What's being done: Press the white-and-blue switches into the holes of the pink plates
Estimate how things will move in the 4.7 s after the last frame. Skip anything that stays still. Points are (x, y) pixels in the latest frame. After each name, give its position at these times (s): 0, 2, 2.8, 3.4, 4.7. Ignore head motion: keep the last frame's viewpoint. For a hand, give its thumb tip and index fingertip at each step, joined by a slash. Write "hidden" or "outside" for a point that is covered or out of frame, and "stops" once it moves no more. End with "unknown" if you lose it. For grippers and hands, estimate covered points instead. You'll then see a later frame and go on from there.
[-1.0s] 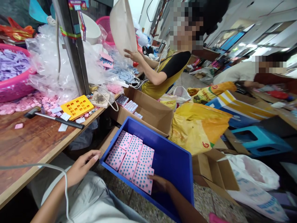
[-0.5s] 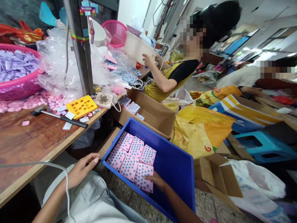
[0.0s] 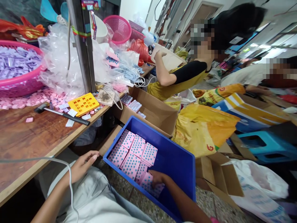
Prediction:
pink plate with square holes: hidden hidden hidden outside (11, 155)

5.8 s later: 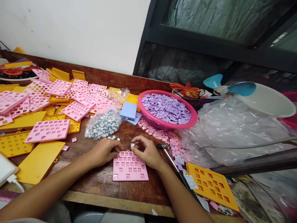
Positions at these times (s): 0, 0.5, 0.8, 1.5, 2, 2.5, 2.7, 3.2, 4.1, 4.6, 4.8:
pink plate with square holes: (130, 167) (130, 167) (131, 171) (131, 171) (131, 173) (125, 175) (123, 175) stops
white-and-blue switch: (133, 145) (131, 152) (120, 164) (110, 165) (110, 165) (110, 165) (110, 165) (110, 165) (110, 165) (110, 165) hidden
white-and-blue switch: hidden (118, 160) (104, 153) (106, 156) hidden hidden hidden hidden (107, 167) (107, 167) hidden
white-and-blue switch: hidden hidden hidden hidden hidden hidden hidden (117, 139) (118, 161) (114, 160) hidden
left hand: (119, 154)/(124, 152) (119, 160)/(120, 159) (106, 157)/(109, 150) (107, 159)/(110, 157) (112, 170)/(120, 171) (111, 168)/(113, 169) (108, 170)/(109, 170) (106, 166)/(108, 167) (108, 143)/(108, 145) (108, 151)/(110, 152) (110, 163)/(113, 166)
right hand: (132, 148)/(132, 144) (130, 152)/(130, 150) (122, 161)/(122, 159) (124, 159)/(120, 162) (126, 159)/(123, 163) (118, 162)/(111, 161) (114, 154)/(110, 154) (118, 145)/(117, 144) (116, 166)/(118, 161) (116, 160)/(118, 161) (117, 160)/(118, 161)

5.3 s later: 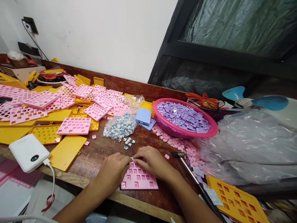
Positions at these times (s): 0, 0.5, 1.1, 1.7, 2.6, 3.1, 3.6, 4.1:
pink plate with square holes: (138, 176) (137, 178) (136, 174) (135, 174) (131, 175) (131, 175) (131, 173) (131, 172)
white-and-blue switch: hidden hidden hidden hidden hidden hidden (135, 144) (138, 150)
left hand: (128, 165)/(132, 165) (128, 162)/(129, 162) (131, 165)/(129, 156) (127, 158)/(130, 159) (127, 163)/(132, 163) (125, 161)/(128, 164) (124, 162)/(126, 164) (124, 161)/(124, 164)
right hand: (135, 160)/(133, 161) (133, 157)/(131, 158) (134, 146)/(131, 144) (135, 156)/(133, 155) (130, 158)/(127, 157) (129, 158)/(126, 160) (135, 145)/(133, 142) (138, 152)/(137, 149)

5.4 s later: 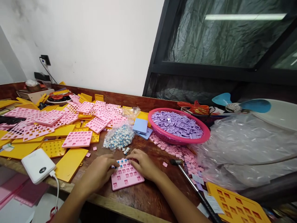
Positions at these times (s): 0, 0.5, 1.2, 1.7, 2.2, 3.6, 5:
left hand: (116, 168)/(120, 171) (114, 172)/(117, 177) (116, 165)/(117, 166) (121, 152)/(125, 152) (118, 158)/(119, 158) (119, 171)/(119, 174) (116, 170)/(116, 172)
right hand: (130, 161)/(126, 160) (128, 159)/(126, 161) (129, 161)/(126, 162) (130, 156)/(125, 150) (133, 154)/(131, 152) (133, 161)/(132, 162) (125, 153)/(123, 153)

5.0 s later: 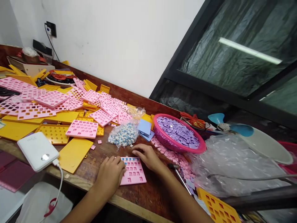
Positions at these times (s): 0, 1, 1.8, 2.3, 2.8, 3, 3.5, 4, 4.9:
left hand: (125, 167)/(124, 169) (125, 132)/(121, 124) (126, 130)/(122, 125) (120, 129)/(120, 128) (122, 127)/(116, 122) (116, 127)/(113, 123) (107, 145)/(110, 145) (129, 172)/(129, 173) (131, 172)/(130, 177)
right hand: (133, 151)/(131, 151) (135, 161)/(131, 161) (140, 151)/(138, 149) (134, 147)/(134, 143) (138, 147)/(136, 145) (144, 154)/(143, 152) (133, 165)/(136, 161) (138, 163)/(137, 162) (136, 161)/(132, 160)

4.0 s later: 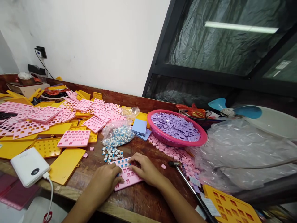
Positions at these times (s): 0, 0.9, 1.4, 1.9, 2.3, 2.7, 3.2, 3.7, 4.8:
pink plate with square holes: (127, 173) (125, 173) (126, 172) (126, 180) (125, 179) (126, 179) (123, 176) stops
left hand: (121, 176)/(122, 177) (122, 176)/(122, 181) (120, 177)/(121, 182) (114, 171)/(117, 171) (103, 164)/(110, 162) (117, 175)/(120, 174) (118, 177)/(119, 176) (119, 173)/(123, 169) (121, 173)/(120, 175)
right hand: (131, 166)/(129, 165) (128, 164)/(125, 163) (127, 164)/(126, 164) (118, 159)/(116, 158) (113, 155)/(111, 155) (131, 164)/(131, 164) (130, 171)/(129, 168) (129, 170)/(127, 169) (130, 169)/(125, 167)

